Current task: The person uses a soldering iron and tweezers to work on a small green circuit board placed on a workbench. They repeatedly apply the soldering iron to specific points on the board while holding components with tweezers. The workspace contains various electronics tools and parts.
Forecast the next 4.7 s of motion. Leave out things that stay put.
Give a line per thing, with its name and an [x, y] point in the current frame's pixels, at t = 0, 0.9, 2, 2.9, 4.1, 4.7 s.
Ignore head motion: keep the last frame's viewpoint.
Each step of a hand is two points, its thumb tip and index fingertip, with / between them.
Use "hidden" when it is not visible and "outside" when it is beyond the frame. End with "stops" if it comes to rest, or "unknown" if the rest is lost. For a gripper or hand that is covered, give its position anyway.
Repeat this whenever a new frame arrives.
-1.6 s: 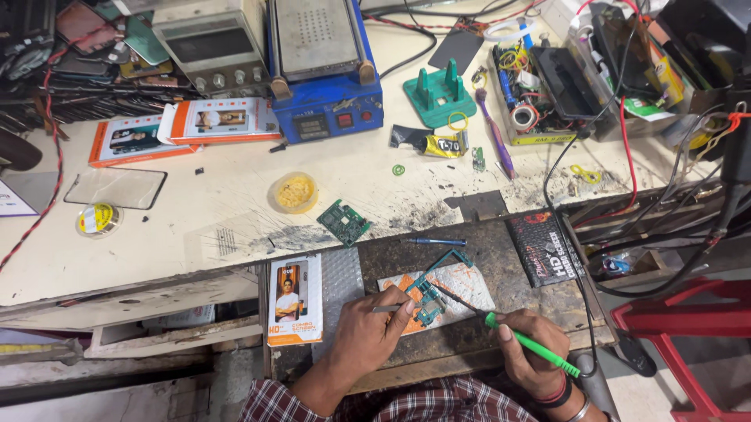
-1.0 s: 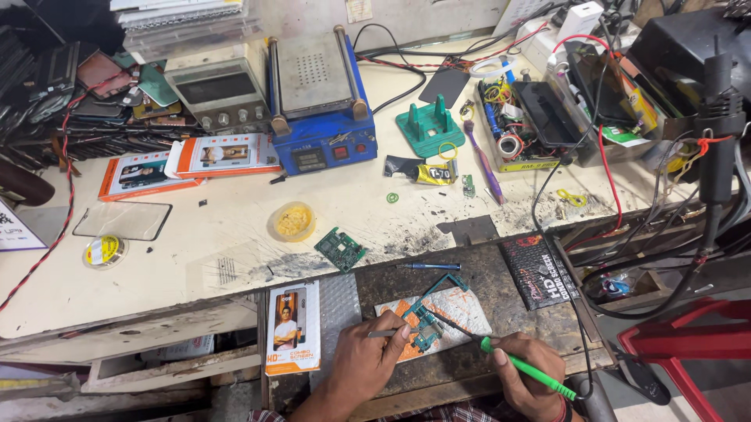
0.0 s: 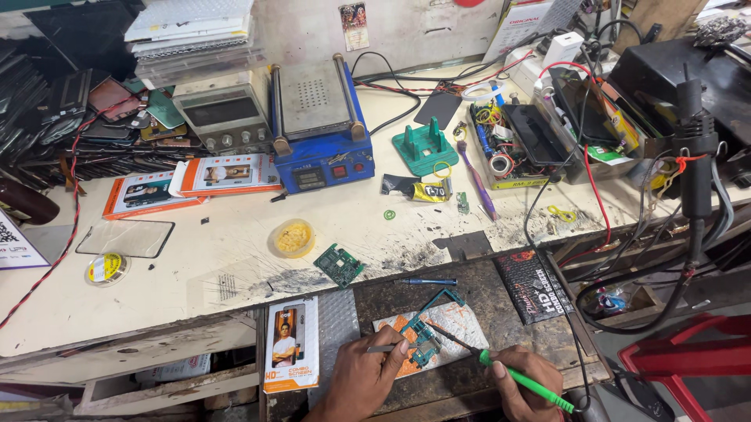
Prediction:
green-handled soldering iron: [500, 367] [498, 363] [498, 364] [501, 368] [516, 383] [500, 385]
right hand: [497, 360]/[498, 359] [495, 359]/[495, 357] [493, 358]/[494, 356] [499, 362]/[498, 359] [513, 375]/[521, 371] [489, 377]/[498, 372]

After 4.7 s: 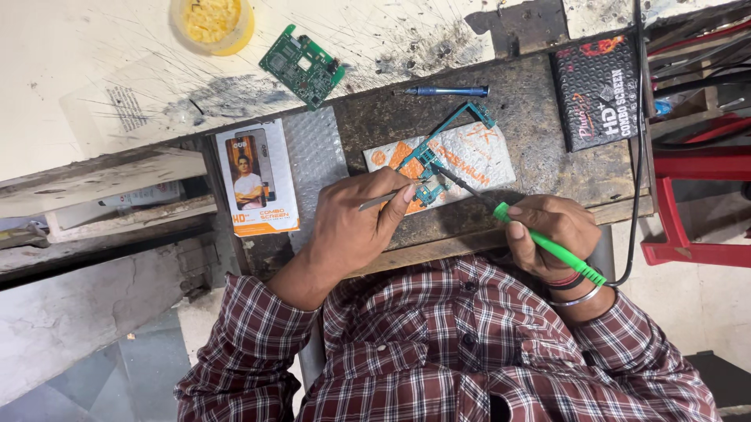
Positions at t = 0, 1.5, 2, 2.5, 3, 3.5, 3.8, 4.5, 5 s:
right hand: [509, 216]/[522, 211] [502, 220]/[515, 217] stops

